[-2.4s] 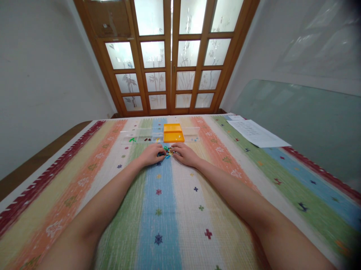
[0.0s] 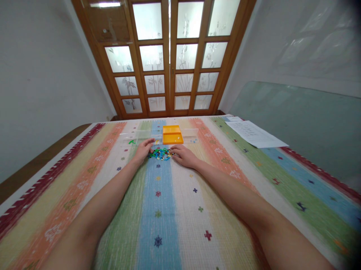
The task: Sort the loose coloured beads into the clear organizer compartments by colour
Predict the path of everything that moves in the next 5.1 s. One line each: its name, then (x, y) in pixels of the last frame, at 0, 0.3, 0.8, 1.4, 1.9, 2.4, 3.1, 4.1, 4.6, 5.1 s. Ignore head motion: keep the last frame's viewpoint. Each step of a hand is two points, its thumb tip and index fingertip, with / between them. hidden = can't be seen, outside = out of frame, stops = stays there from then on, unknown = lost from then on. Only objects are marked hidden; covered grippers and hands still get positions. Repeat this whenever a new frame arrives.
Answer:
green bead: hidden hidden hidden hidden (164, 151) (152, 142) (149, 141) (141, 141) (128, 140) hidden
left hand: (153, 144)/(155, 140) (158, 147)/(160, 145) (169, 160)/(175, 157) (170, 161)/(175, 156) (165, 152)/(169, 147) (153, 142)/(154, 137) (150, 142)/(152, 140) (141, 142)/(142, 141) (129, 140)/(129, 139) unknown
right hand: (173, 156)/(168, 154) (174, 154)/(169, 152) (176, 150)/(174, 152) (177, 150)/(175, 151) (176, 150)/(175, 152) (176, 151)/(174, 152) (176, 152)/(174, 152) (176, 151)/(174, 152) (178, 152)/(175, 153) (176, 155)/(175, 154)

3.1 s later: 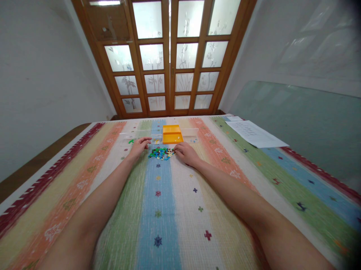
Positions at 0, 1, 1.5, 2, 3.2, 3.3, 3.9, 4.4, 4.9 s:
green bead: (149, 141) (140, 140) (128, 139) hidden hidden hidden hidden hidden hidden
white bead: hidden hidden hidden (175, 152) (175, 145) (176, 142) hidden hidden hidden
left hand: (149, 142)/(152, 139) (141, 142)/(141, 141) (129, 139)/(128, 139) unknown
right hand: (176, 151)/(174, 152) (176, 151)/(174, 152) (178, 152)/(175, 153) (176, 154)/(175, 154) (178, 147)/(176, 148) (178, 144)/(176, 143) (175, 146)/(173, 146) (173, 150)/(170, 151) (173, 150)/(171, 150)

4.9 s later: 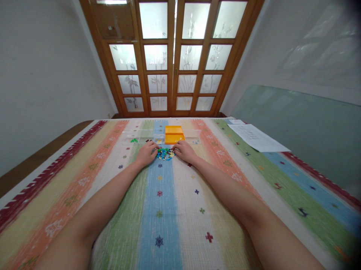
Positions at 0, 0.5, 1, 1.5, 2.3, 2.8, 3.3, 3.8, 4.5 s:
yellow bead: hidden (173, 150) (169, 143) (162, 139) hidden hidden hidden hidden hidden
right hand: (175, 150)/(173, 151) (174, 149)/(174, 149) (171, 145)/(169, 144) (164, 140)/(161, 138) (176, 152)/(173, 154) stops

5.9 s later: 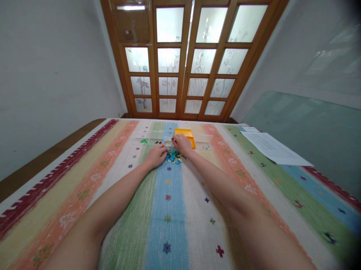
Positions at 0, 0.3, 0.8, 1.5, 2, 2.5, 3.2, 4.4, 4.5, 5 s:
yellow bead: hidden hidden hidden hidden (183, 153) (182, 154) (172, 142) hidden hidden hidden
yellow bead: hidden hidden hidden hidden hidden hidden hidden hidden (177, 158) (179, 150)
right hand: (173, 140)/(172, 141) (177, 146)/(176, 146) (183, 158)/(178, 160) (183, 158)/(180, 159) (184, 155)/(183, 156) (184, 156)/(182, 157) (174, 143)/(171, 140) (180, 159)/(177, 160) (180, 159)/(177, 161) (180, 151)/(179, 150)

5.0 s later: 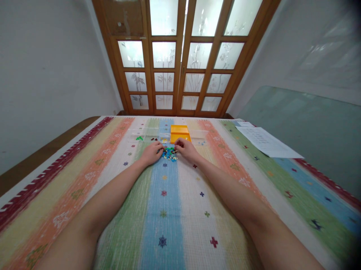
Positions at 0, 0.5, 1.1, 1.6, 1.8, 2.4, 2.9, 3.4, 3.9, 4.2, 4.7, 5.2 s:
yellow bead: (175, 146) (168, 138) hidden hidden hidden hidden hidden hidden hidden hidden hidden hidden
small green bead: hidden hidden hidden (163, 149) (161, 147) (134, 136) stops
dark green bead: hidden hidden hidden hidden hidden hidden hidden hidden (158, 149) (157, 147) (153, 140) (147, 139)
left hand: (163, 150)/(165, 151) (162, 149)/(164, 150) (162, 149)/(165, 149) (162, 150)/(164, 151) (161, 148)/(162, 148) (135, 135)/(136, 134) (136, 137)/(137, 133) (158, 150)/(162, 149) (158, 150)/(160, 150) (157, 147)/(158, 147) (152, 141)/(154, 140) (147, 139)/(149, 136)
right hand: (176, 146)/(175, 146) (169, 139)/(167, 137) (175, 142)/(172, 142) (180, 148)/(177, 146) (181, 149)/(177, 147) (181, 149)/(178, 148) (180, 150)/(177, 149) stops

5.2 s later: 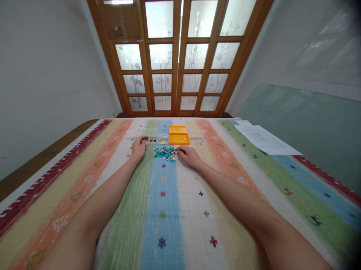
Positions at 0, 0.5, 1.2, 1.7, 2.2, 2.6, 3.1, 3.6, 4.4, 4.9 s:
dark green bead: hidden hidden hidden hidden (157, 150) (156, 148) (150, 142) (147, 140) hidden hidden
white bead: hidden hidden hidden hidden hidden hidden hidden (181, 151) (185, 142) (185, 141)
left hand: (145, 141)/(148, 137) (144, 141)/(147, 136) (153, 146)/(155, 145) (156, 151)/(158, 151) (156, 151)/(157, 151) (155, 149)/(157, 148) (150, 142)/(152, 140) (147, 142)/(148, 136) (155, 147)/(159, 144) (156, 147)/(159, 144)
right hand: (179, 152)/(175, 152) (179, 152)/(175, 152) (179, 152)/(175, 152) (179, 152)/(175, 152) (179, 152)/(175, 152) (182, 148)/(179, 148) (185, 151)/(183, 151) (182, 152)/(180, 152) (187, 143)/(185, 142) (188, 144)/(184, 139)

